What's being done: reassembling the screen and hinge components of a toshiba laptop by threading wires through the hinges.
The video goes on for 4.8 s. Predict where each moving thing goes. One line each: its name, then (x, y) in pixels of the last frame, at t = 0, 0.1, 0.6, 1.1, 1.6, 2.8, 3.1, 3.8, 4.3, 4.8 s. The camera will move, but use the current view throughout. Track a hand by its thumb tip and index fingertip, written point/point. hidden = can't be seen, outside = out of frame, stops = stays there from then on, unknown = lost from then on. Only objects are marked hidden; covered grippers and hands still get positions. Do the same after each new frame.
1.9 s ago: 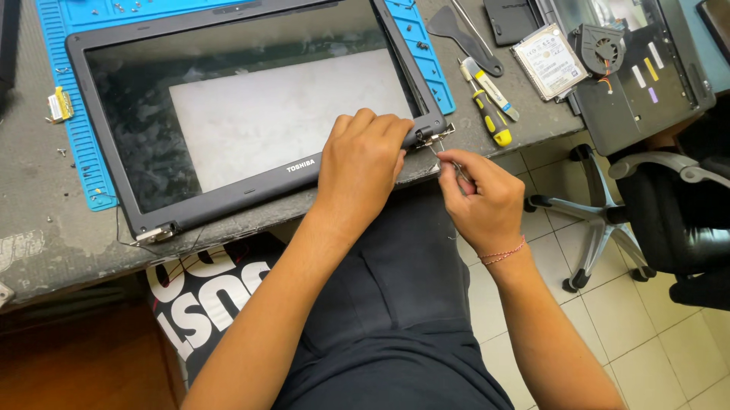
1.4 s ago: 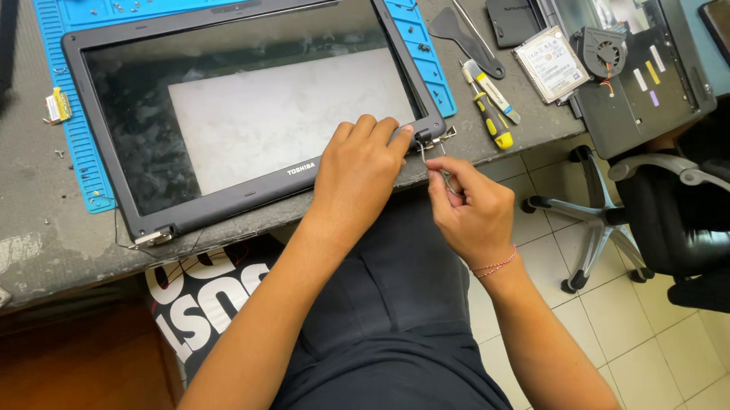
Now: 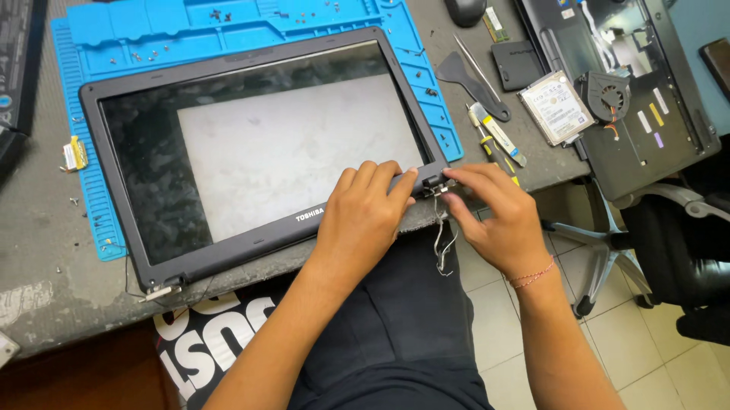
Toshiba laptop screen assembly: (262, 154) (264, 152) (268, 151) (268, 147) (262, 137) (268, 147) (267, 153) (267, 148) (248, 123) (244, 111)
left hand: (412, 193)/(412, 174) (414, 190)/(413, 173) (415, 186)/(419, 162) (412, 180)/(422, 161) (403, 175)/(420, 155) (407, 187)/(416, 178) (409, 192)/(416, 185) (415, 181)/(422, 173) (453, 153)/(434, 137) (447, 141)/(438, 135)
right hand: (447, 190)/(442, 172) (449, 189)/(446, 169) (449, 189)/(452, 180) (447, 185)/(451, 163) (450, 187)/(453, 177) (442, 191)/(445, 169) (436, 186)/(433, 175) (447, 195)/(471, 158) (467, 161)/(539, 125) (466, 162)/(511, 144)

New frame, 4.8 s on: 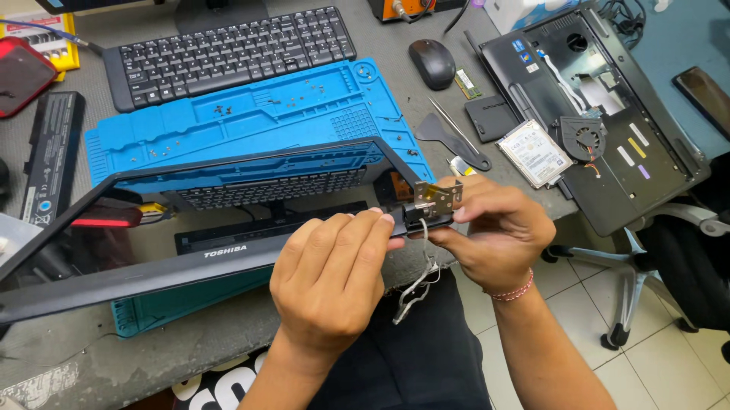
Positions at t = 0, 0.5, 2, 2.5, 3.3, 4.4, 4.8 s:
Toshiba laptop screen assembly: (222, 219) (237, 210) (272, 228) (270, 228) (256, 230) (261, 223) (256, 227)
thin white and grey hinge wires: (422, 279) (438, 280) (427, 291) (436, 302) (410, 294) (424, 296) (428, 300)
left hand: (394, 229)/(390, 220) (404, 227)/(401, 213) (384, 269)/(415, 240) (414, 238)/(426, 242) (431, 224)/(423, 236) (421, 228)/(425, 234) (416, 229)/(423, 237)
right hand: (427, 233)/(466, 214) (459, 223)/(468, 220) (449, 274)/(441, 274) (458, 273)/(445, 264) (427, 290)/(419, 278) (431, 274)/(424, 261) (420, 273)/(423, 264)

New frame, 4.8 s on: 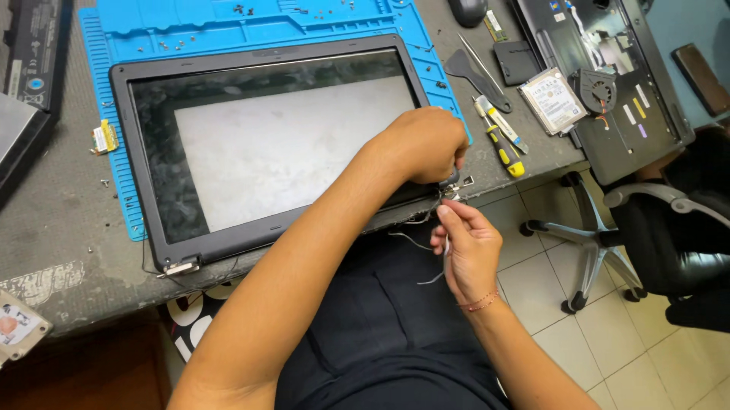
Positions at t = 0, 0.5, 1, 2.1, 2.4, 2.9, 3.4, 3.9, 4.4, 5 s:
Toshiba laptop screen assembly: (283, 146) (279, 144) (281, 142) (291, 122) (292, 121) (280, 125) (273, 138) (275, 143) (268, 145) (270, 149)
thin white and grey hinge wires: (439, 239) (439, 240) (458, 237) (467, 156) (474, 160) (465, 163) (447, 186) (462, 210) (456, 210) (457, 226)
left hand: (448, 159)/(454, 168) (445, 156)/(455, 169) (449, 156)/(453, 173) (450, 153)/(449, 158) (451, 151)/(446, 157) (438, 148)/(438, 154) (445, 157)/(442, 156) (459, 149)/(460, 156) (467, 149)/(460, 151) (440, 156)/(455, 163)
right hand: (443, 207)/(445, 199) (446, 207)/(449, 202) (499, 182)/(496, 174) (473, 153)/(475, 154) (463, 161)/(465, 163) (450, 164)/(451, 162) (455, 174)/(448, 178) (441, 191)/(453, 178) (431, 186)/(436, 187) (442, 208)/(444, 212)

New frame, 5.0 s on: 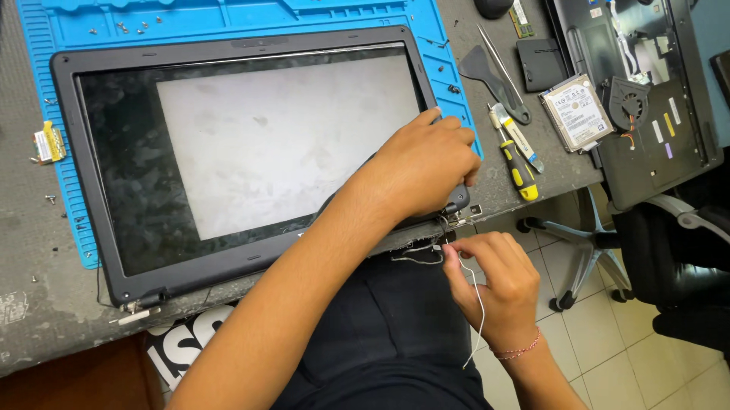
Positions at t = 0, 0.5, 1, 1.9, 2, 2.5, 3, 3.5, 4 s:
Toshiba laptop screen assembly: (253, 162) (257, 160) (264, 159) (265, 163) (262, 163) (265, 157) (262, 154) (263, 160) (286, 153)
thin white and grey hinge wires: (463, 268) (478, 262) (489, 264) (485, 286) (486, 286) (483, 278) (476, 274) (420, 278) (514, 240)
left hand: (449, 177)/(466, 187) (444, 185)/(461, 185) (449, 250)/(429, 252) (426, 240)/(434, 224) (424, 232)/(434, 197) (417, 213)/(425, 191) (415, 225)/(430, 195) (413, 219)/(415, 232) (461, 205)/(457, 212)
right hand: (448, 245)/(450, 250) (456, 239)/(461, 245) (473, 233)/(475, 244) (468, 238)/(449, 231) (469, 236)/(448, 231) (453, 240)/(443, 231) (449, 240)/(442, 226) (471, 223)/(477, 208) (483, 195)/(494, 173)

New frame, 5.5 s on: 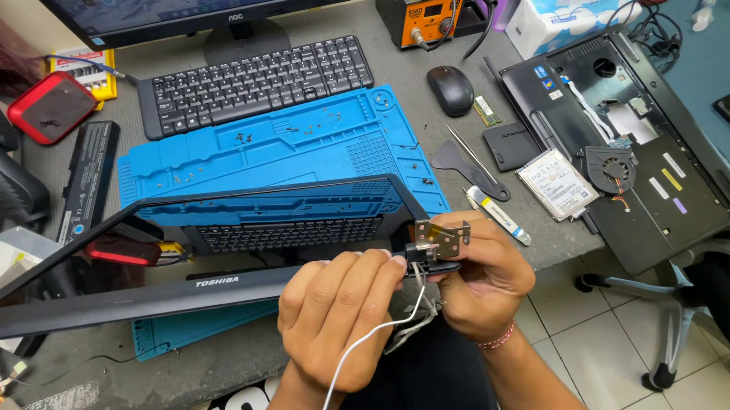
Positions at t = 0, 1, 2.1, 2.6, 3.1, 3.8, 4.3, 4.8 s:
Toshiba laptop screen assembly: (217, 251) (224, 253) (230, 259) (228, 263) (232, 266) (232, 261) (234, 265) (238, 264)
thin white and grey hinge wires: (405, 317) (405, 317) (405, 317) (394, 308) (353, 260) (384, 273) stops
left hand: (389, 290)/(400, 261) (401, 286)/(406, 262) (381, 289)/(388, 257) (383, 293)/(389, 259) (387, 289)/(387, 270) (387, 285)/(393, 269) (406, 284)/(402, 276) (402, 304)/(404, 286)
right hand: (429, 263)/(444, 255) (442, 258)/(453, 261) (416, 286)/(451, 275) (417, 280)/(424, 272) (411, 248)/(406, 244) (430, 272)/(436, 260) (420, 282)/(467, 237) (417, 309)/(438, 267)

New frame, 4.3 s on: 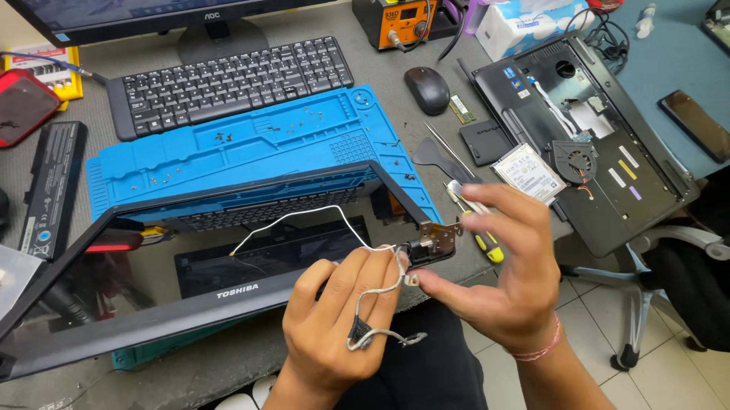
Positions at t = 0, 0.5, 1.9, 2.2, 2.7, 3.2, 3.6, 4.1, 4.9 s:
Toshiba laptop screen assembly: (226, 257) (231, 255) (229, 241) (231, 245) (207, 263) (129, 326) outside outside outside
left hand: (402, 265)/(397, 259) (400, 284)/(400, 268) (395, 253)/(394, 259) (398, 269)/(393, 268) (393, 311)/(392, 334) (326, 393)/(323, 373) outside outside outside
right hand: (412, 266)/(457, 219) (412, 292)/(430, 250) (415, 250)/(447, 244) (423, 267)/(448, 254) (425, 314)/(427, 299) (332, 394)/(352, 350) (242, 389)/(265, 347) outside/(159, 345) (172, 355)/(170, 362)

